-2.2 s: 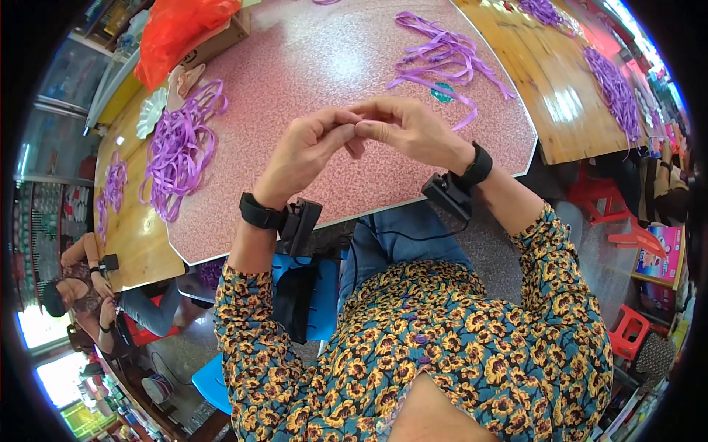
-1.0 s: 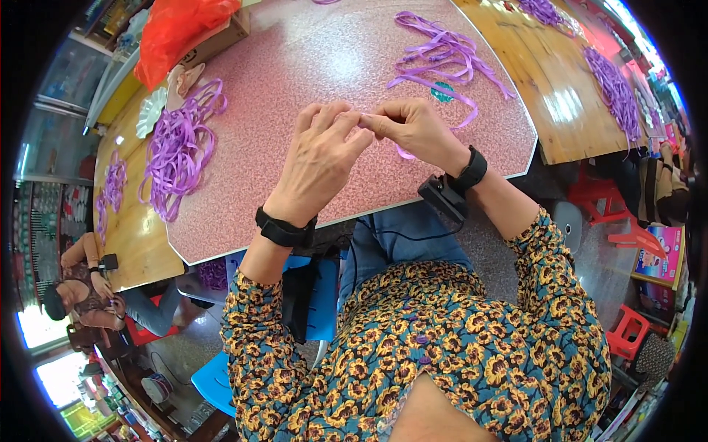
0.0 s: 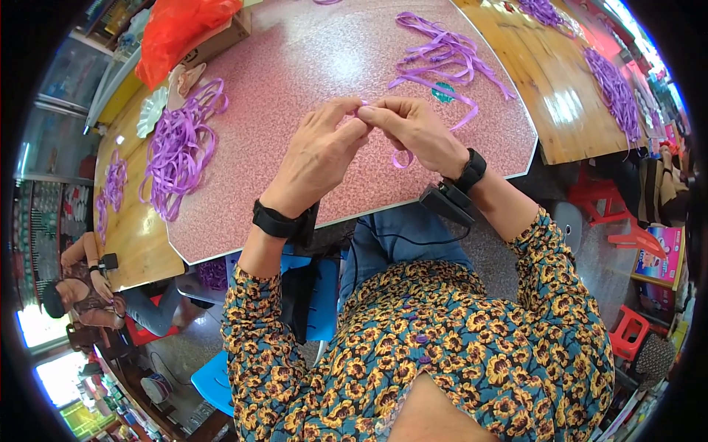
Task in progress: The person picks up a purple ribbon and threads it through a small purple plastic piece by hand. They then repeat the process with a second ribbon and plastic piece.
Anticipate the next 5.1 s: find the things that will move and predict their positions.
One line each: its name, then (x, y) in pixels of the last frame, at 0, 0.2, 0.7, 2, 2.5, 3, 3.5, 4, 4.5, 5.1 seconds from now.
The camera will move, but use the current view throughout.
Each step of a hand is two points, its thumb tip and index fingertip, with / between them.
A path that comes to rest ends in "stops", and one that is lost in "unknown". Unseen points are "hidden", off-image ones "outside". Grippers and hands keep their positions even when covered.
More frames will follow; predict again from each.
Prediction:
purple ribbon: (400, 162) (398, 157) (396, 161) (393, 167) (392, 164) (399, 160) (400, 157) (386, 157) (381, 149) (383, 138)
small purple plastic piece: hidden hidden hidden (358, 123) (357, 121) (357, 120) hidden hidden hidden (352, 81)
left hand: (362, 141)/(363, 129) (357, 140)/(362, 130) (358, 133)/(355, 124) (351, 121)/(351, 110) (348, 123)/(346, 113) (344, 115)/(346, 112) (346, 117)/(351, 116) (352, 119)/(356, 119) (341, 95)/(341, 86) (345, 84)/(346, 79)
right hand: (367, 113)/(365, 123) (365, 111)/(363, 118) (371, 106)/(372, 129) (369, 112)/(362, 120) (364, 107)/(362, 119) (372, 113)/(360, 116) (366, 116)/(362, 114) (372, 118)/(367, 119) (361, 89)/(354, 95) (358, 78)/(356, 84)

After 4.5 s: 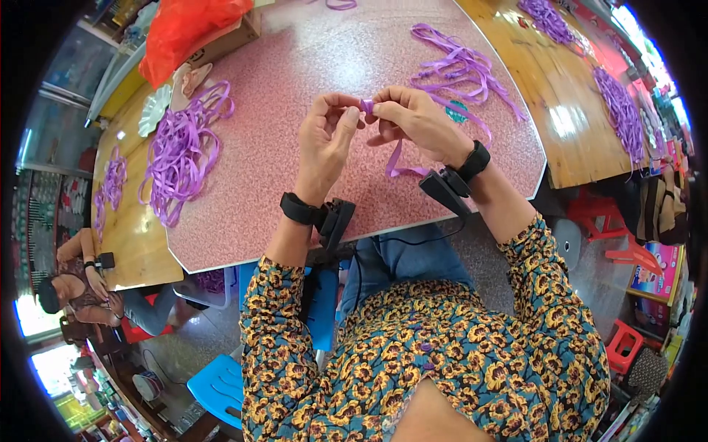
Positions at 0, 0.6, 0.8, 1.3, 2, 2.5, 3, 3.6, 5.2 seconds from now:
purple ribbon: (393, 168) (396, 159) (397, 159) (402, 156) (408, 154) (403, 159) (405, 157) (402, 162) (399, 163)

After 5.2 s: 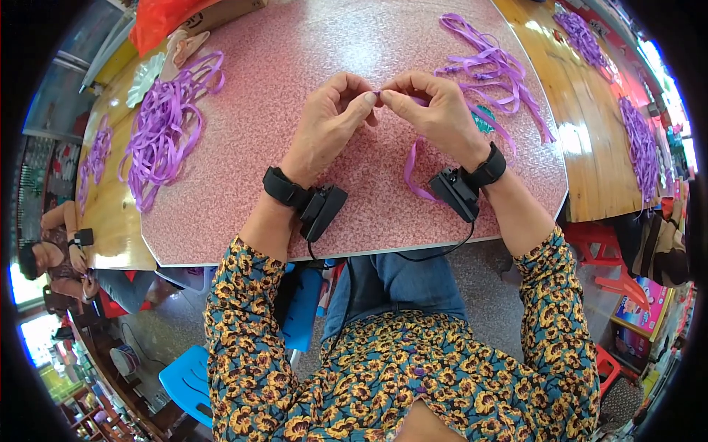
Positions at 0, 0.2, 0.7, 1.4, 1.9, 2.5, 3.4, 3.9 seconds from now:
purple ribbon: (409, 171) (411, 171) (412, 172) (412, 172) (413, 172) (411, 171) (378, 134) (379, 117)
small purple plastic piece: (377, 96) (378, 96) (377, 96) hidden hidden hidden (291, 59) hidden
left hand: (372, 96)/(374, 96) (372, 97)/(376, 95) (370, 97)/(371, 97) (369, 90)/(374, 86) (384, 97)/(375, 95) (352, 73)/(357, 83) (282, 52)/(298, 70) (306, 59)/(299, 51)

